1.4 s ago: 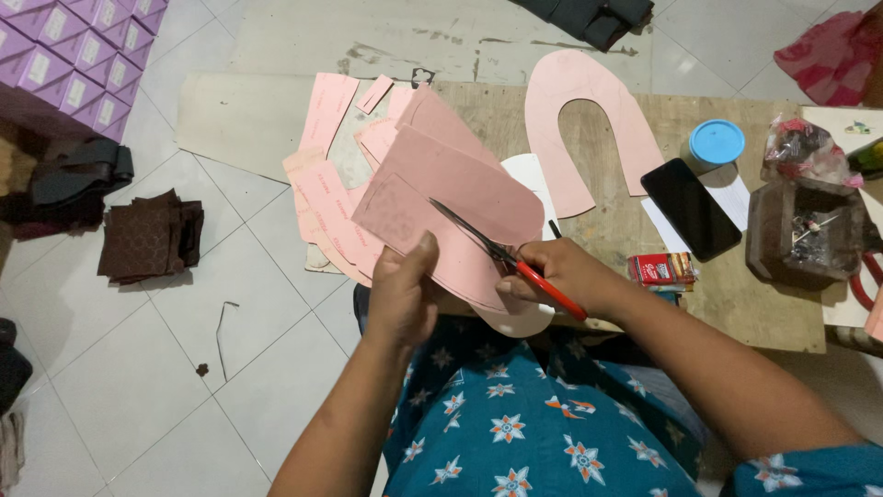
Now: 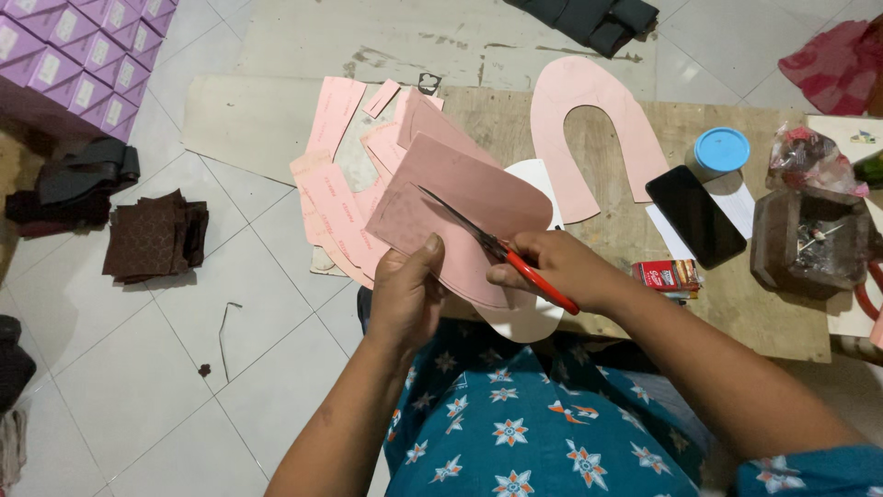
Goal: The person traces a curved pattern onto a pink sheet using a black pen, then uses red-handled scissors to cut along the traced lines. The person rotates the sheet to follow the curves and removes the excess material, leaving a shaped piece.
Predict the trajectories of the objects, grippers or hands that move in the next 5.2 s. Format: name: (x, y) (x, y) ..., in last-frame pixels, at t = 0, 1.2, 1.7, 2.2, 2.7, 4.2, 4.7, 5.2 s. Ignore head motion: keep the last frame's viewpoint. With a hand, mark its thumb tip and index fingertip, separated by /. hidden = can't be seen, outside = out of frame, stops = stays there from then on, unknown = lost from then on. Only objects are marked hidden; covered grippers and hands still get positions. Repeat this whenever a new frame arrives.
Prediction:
pink U-shaped sheet with traced lines: (462, 207) (484, 222) (481, 221) (440, 267) (524, 220) (485, 135) (450, 116) (383, 95)
red-handled scissors: (502, 250) (508, 259) (502, 254) (533, 231) (623, 193) (591, 176) (577, 174) (508, 262)
pink tongue-shaped offcut: hidden hidden hidden (446, 230) (439, 315) stops
left hand: (435, 233)/(441, 245) (423, 241)/(427, 213) (421, 244)/(425, 218) (353, 264)/(361, 239) (387, 261)/(404, 252) (431, 212)/(438, 195) (458, 254)/(452, 219) (416, 228)/(410, 200)
right hand: (491, 277)/(518, 278) (498, 295)/(522, 286) (493, 289)/(531, 278) (518, 262)/(544, 260) (582, 221)/(581, 206) (560, 213)/(588, 206) (548, 209)/(572, 197) (508, 289)/(505, 287)

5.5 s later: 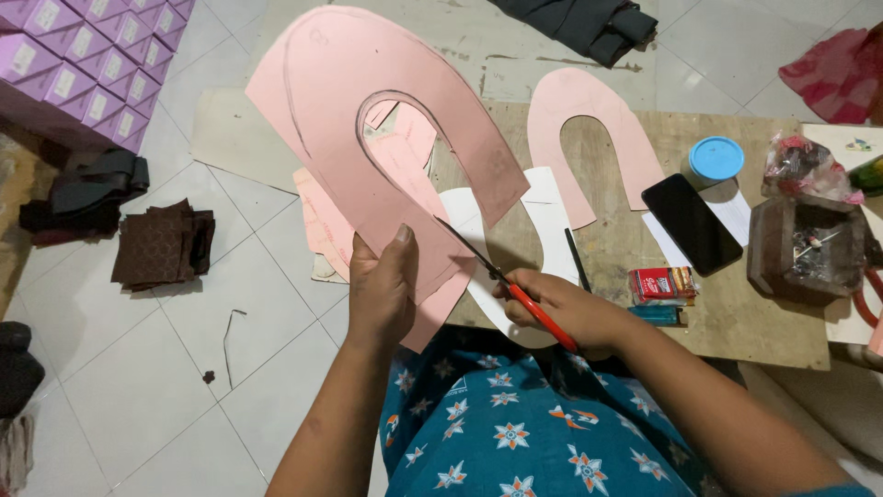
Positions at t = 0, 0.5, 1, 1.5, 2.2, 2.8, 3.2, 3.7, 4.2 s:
pink U-shaped sheet with traced lines: (366, 99) (352, 84) (346, 77) (355, 70) (352, 84) (350, 87) (348, 84) (342, 84) (337, 84)
right hand: (505, 310)/(495, 299) (510, 316)/(502, 291) (513, 320)/(501, 289) (516, 326)/(502, 298) (521, 326)/(503, 296) (524, 333)/(505, 299) (521, 328)/(506, 300) (512, 324)/(504, 303) (512, 324)/(509, 305)

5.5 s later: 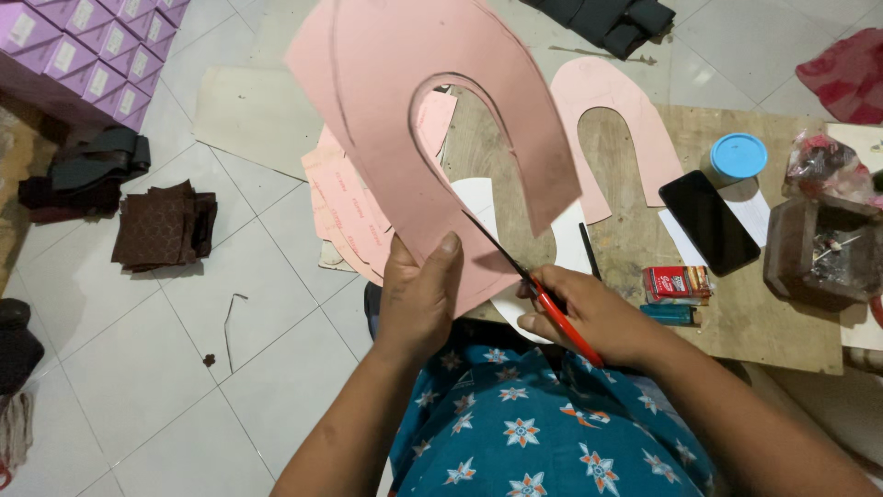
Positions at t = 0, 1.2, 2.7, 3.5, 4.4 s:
pink U-shaped sheet with traced lines: (414, 77) (412, 83) (452, 104) (454, 105) (479, 118)
left hand: (450, 239)/(449, 204) (448, 242)/(447, 207) (463, 251)/(458, 214) stops
right hand: (522, 322)/(525, 296) (519, 315)/(532, 316) (521, 318)/(522, 297) (526, 314)/(533, 302) (523, 310)/(519, 294)

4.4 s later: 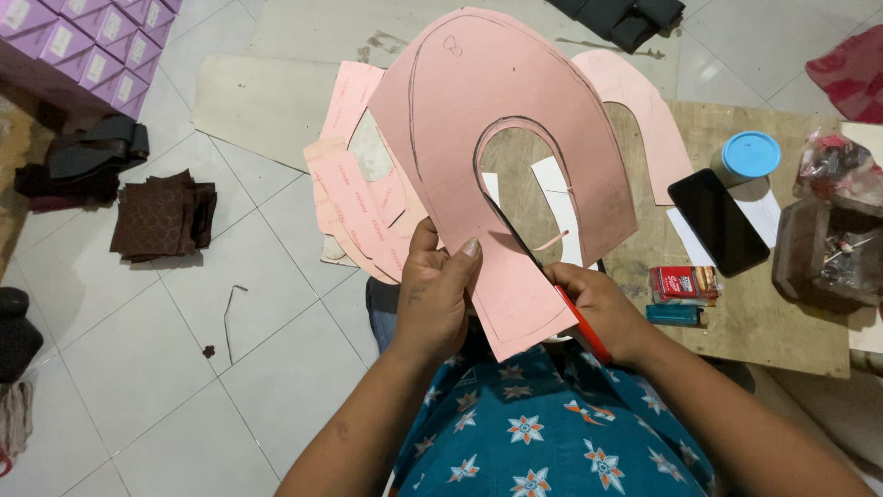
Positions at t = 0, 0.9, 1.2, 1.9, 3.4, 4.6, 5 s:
pink U-shaped sheet with traced lines: (490, 113) (494, 118) (502, 125) (502, 133) (499, 144) (494, 153) (497, 155)
red-handled scissors: (549, 276) (548, 272) (546, 272) (542, 267) (539, 267) stops
right hand: (531, 311)/(527, 295) (539, 309)/(535, 299) (545, 295)/(526, 278) (534, 307)/(527, 291) stops

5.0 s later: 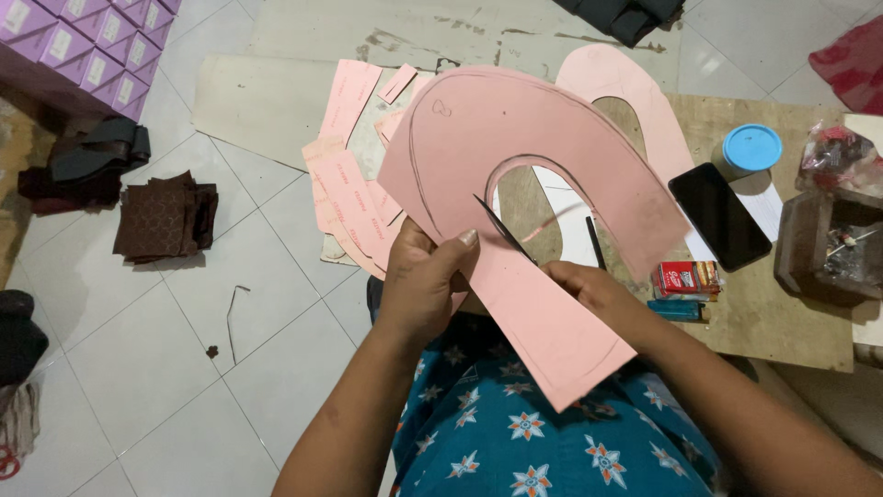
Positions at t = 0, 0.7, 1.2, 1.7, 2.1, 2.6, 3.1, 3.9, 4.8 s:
pink U-shaped sheet with traced lines: (494, 152) (506, 162) (502, 162) (510, 165) (509, 167) (508, 166) (501, 166) (475, 177) (373, 195)
red-handled scissors: (533, 261) (533, 259) (531, 256) (532, 255) (531, 256) (530, 254) (527, 252) (513, 251) (524, 281)
left hand: (465, 241)/(463, 212) (480, 246)/(476, 231) (481, 244)/(478, 219) (477, 241)/(474, 223) (479, 239)/(477, 223) (477, 240)/(476, 234) (478, 236)/(481, 227) (469, 256)/(469, 238) (392, 253)/(389, 239)
right hand: (539, 302)/(525, 288) (535, 292)/(528, 291) (533, 299)/(529, 298) (541, 274)/(525, 288) (538, 284)/(525, 292) (534, 289)/(523, 293) (537, 291)/(528, 291) (518, 291)/(509, 282) (511, 306)/(497, 274)

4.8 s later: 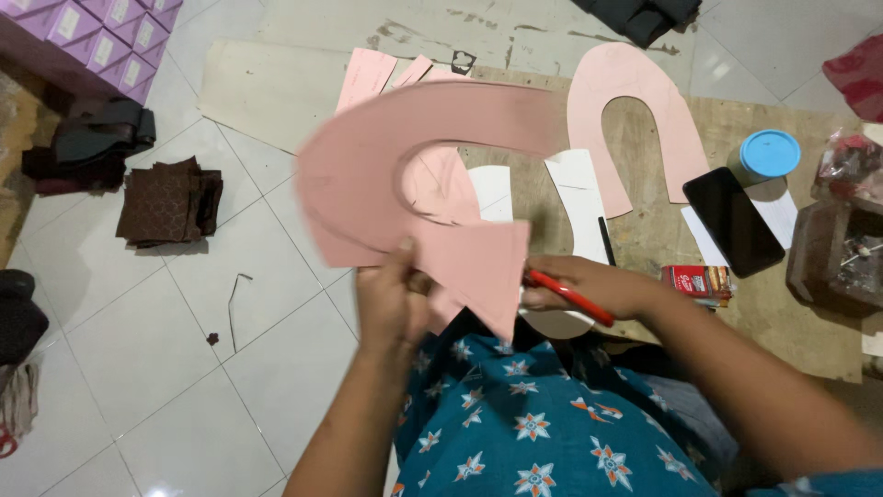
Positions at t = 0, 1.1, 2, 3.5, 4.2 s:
pink U-shaped sheet with traced lines: (389, 186) (438, 183) (372, 187) (397, 195) (441, 196)
red-handled scissors: (538, 279) (528, 235) (573, 250) (590, 176) (566, 257)
left hand: (407, 246)/(403, 231) (429, 233)/(438, 215) (374, 242)/(372, 216) (404, 241)/(410, 234) (427, 245)/(431, 225)
right hand: (525, 303)/(511, 271) (522, 282)/(542, 236) (586, 275)/(562, 279) (569, 231)/(589, 177) (566, 305)/(593, 255)

